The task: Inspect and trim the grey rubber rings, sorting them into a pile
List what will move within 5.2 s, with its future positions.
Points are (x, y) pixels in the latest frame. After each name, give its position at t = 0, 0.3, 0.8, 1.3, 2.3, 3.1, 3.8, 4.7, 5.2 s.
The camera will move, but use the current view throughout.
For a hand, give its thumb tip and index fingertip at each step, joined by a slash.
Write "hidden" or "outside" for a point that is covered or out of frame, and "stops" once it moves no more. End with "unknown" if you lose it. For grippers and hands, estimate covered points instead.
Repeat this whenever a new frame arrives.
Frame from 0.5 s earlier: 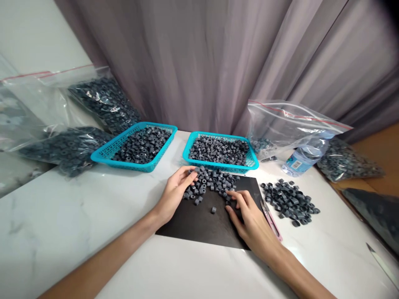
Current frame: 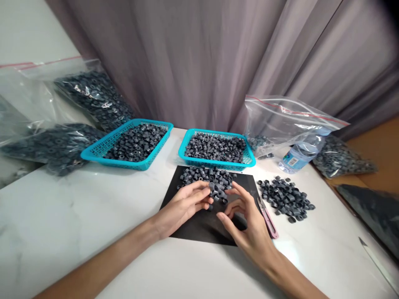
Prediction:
handful of grey rubber rings: (211, 193) (219, 204) (210, 205) (216, 213) (216, 211) (218, 216) (219, 216) (215, 216) (216, 216)
left hand: (212, 191)/(214, 189) (219, 199)/(224, 205) (214, 193)/(223, 199) (224, 200)/(229, 208) (219, 201)/(232, 207) (223, 210)/(227, 217) (224, 215)/(227, 213) (223, 202)/(231, 213) (220, 207)/(229, 211)
right hand: (223, 216)/(231, 186) (226, 214)/(220, 195) (231, 204)/(225, 200) (232, 207)/(228, 202) (237, 200)/(228, 200) (231, 214)/(221, 210) (230, 207)/(227, 209) (224, 221)/(224, 224) (231, 214)/(230, 218)

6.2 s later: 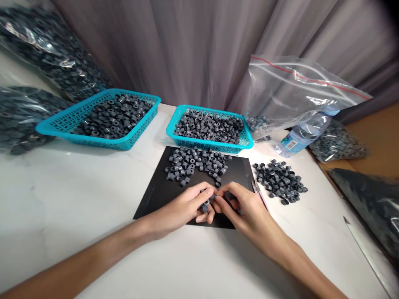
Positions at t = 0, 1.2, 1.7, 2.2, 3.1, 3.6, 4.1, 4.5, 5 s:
handful of grey rubber rings: (206, 203) (205, 203) (205, 205) (207, 204) (203, 203) (204, 204) (206, 204) (204, 202) (195, 200)
left hand: (217, 188)/(218, 201) (213, 187)/(224, 195) (214, 189)/(223, 197) (216, 187)/(223, 199) (211, 181)/(230, 197) (207, 176)/(227, 196) (208, 177)/(231, 195) (210, 181)/(222, 197) (210, 184)/(207, 198)
right hand: (220, 199)/(219, 202) (211, 213)/(209, 213) (212, 210)/(211, 217) (218, 194)/(219, 200) (217, 206)/(213, 208) (213, 217)/(210, 212) (213, 216)/(206, 214) (214, 218)/(209, 219) (233, 190)/(232, 191)

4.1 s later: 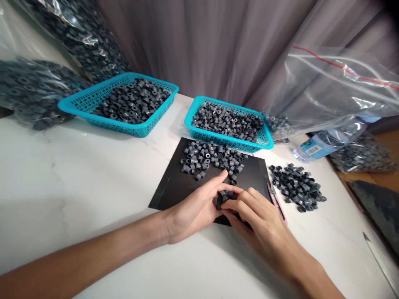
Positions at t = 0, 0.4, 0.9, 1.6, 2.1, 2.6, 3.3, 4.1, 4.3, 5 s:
handful of grey rubber rings: (224, 199) (222, 196) (212, 193) (224, 200) (223, 194) (229, 197) (219, 192) (221, 198) stops
left hand: (228, 171)/(251, 192) (230, 175)/(243, 193) (228, 178)/(225, 193) (233, 179)/(245, 195) (241, 191)/(245, 196) (238, 184)/(251, 193) (241, 193)/(242, 195) (231, 177)/(249, 194) (231, 176)/(249, 191) (233, 180)/(243, 196)
right hand: (229, 211)/(222, 209) (231, 214)/(226, 214) (248, 187)/(247, 189) (234, 204)/(225, 194) (241, 201)/(234, 185) (242, 203)/(233, 186) (255, 191)/(253, 178) (235, 200)/(232, 197) (236, 199)/(233, 191) (255, 216)/(252, 214)

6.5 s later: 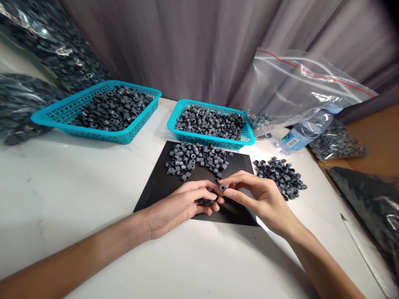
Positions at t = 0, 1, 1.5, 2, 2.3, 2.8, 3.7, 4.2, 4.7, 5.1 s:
handful of grey rubber rings: (206, 199) (205, 196) (197, 192) (194, 187) (192, 186) (196, 190) (201, 191) (203, 193) (189, 186) (192, 190)
left hand: (218, 197)/(225, 196) (210, 170)/(221, 190) (213, 177)/(207, 191) (208, 169)/(204, 189) (213, 181)/(208, 196) (220, 186)/(218, 197) (224, 194)/(223, 200) (226, 196)/(228, 204) (208, 167)/(202, 183) (203, 159)/(188, 182)
right hand: (227, 192)/(219, 185) (217, 197)/(209, 186) (229, 184)/(227, 176) (229, 187)/(227, 186) (231, 187)/(228, 186) (229, 195)/(233, 191) (224, 208)/(226, 196) (226, 209)/(227, 198) (238, 203)/(234, 199) (230, 191)/(226, 186)

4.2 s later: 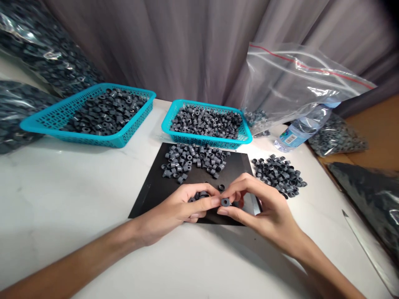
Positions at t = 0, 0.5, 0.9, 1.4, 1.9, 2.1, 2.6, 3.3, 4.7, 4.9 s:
handful of grey rubber rings: (199, 197) (184, 190) (188, 194) (192, 200) (196, 205) (196, 204) (195, 205) (191, 209) (184, 190) (190, 196)
grey rubber ring: (221, 188) (221, 188) (221, 187) (212, 191) (211, 192) (207, 197) (208, 197) (209, 194) hidden hidden
left hand: (223, 199)/(225, 207) (203, 170)/(198, 186) (198, 162)/(183, 186) (209, 181)/(204, 200) (212, 186)/(209, 206) (211, 183)/(211, 205) (212, 184)/(212, 203) (213, 185)/(217, 202) (196, 176)/(202, 181) (204, 183)/(211, 186)
right hand: (222, 212)/(223, 201) (236, 205)/(232, 201) (227, 192)/(224, 188) (220, 189)/(216, 194) (219, 190)/(215, 195) (217, 195)/(214, 196) (220, 195)/(220, 187) (222, 197)/(221, 187) (215, 195)/(207, 192) (216, 198)/(212, 197)

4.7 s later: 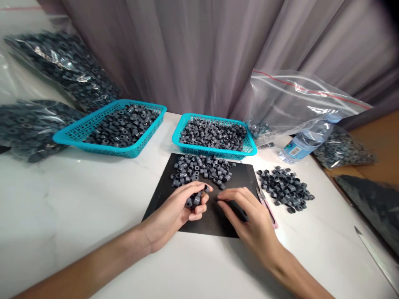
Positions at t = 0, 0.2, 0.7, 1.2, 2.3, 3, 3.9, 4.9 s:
handful of grey rubber rings: (195, 199) (200, 205) (205, 209) (207, 213) (206, 214) (196, 206) hidden hidden
clear zip bag with red seal: (294, 106) (294, 106) (294, 106) (294, 106) (294, 106) (294, 106) (294, 106) (285, 105)
left hand: (206, 185)/(212, 191) (213, 193)/(220, 196) (214, 191)/(219, 205) (217, 198)/(220, 208) (217, 201)/(220, 210) (212, 191)/(206, 205) (295, 75)/(290, 77) (291, 95)/(283, 94)
right hand: (224, 205)/(216, 202) (226, 208)/(222, 207) (222, 212)/(224, 200) (218, 218)/(219, 202) (218, 220)/(219, 198) (233, 206)/(231, 185) (237, 201)/(240, 188) (256, 201)/(256, 189)

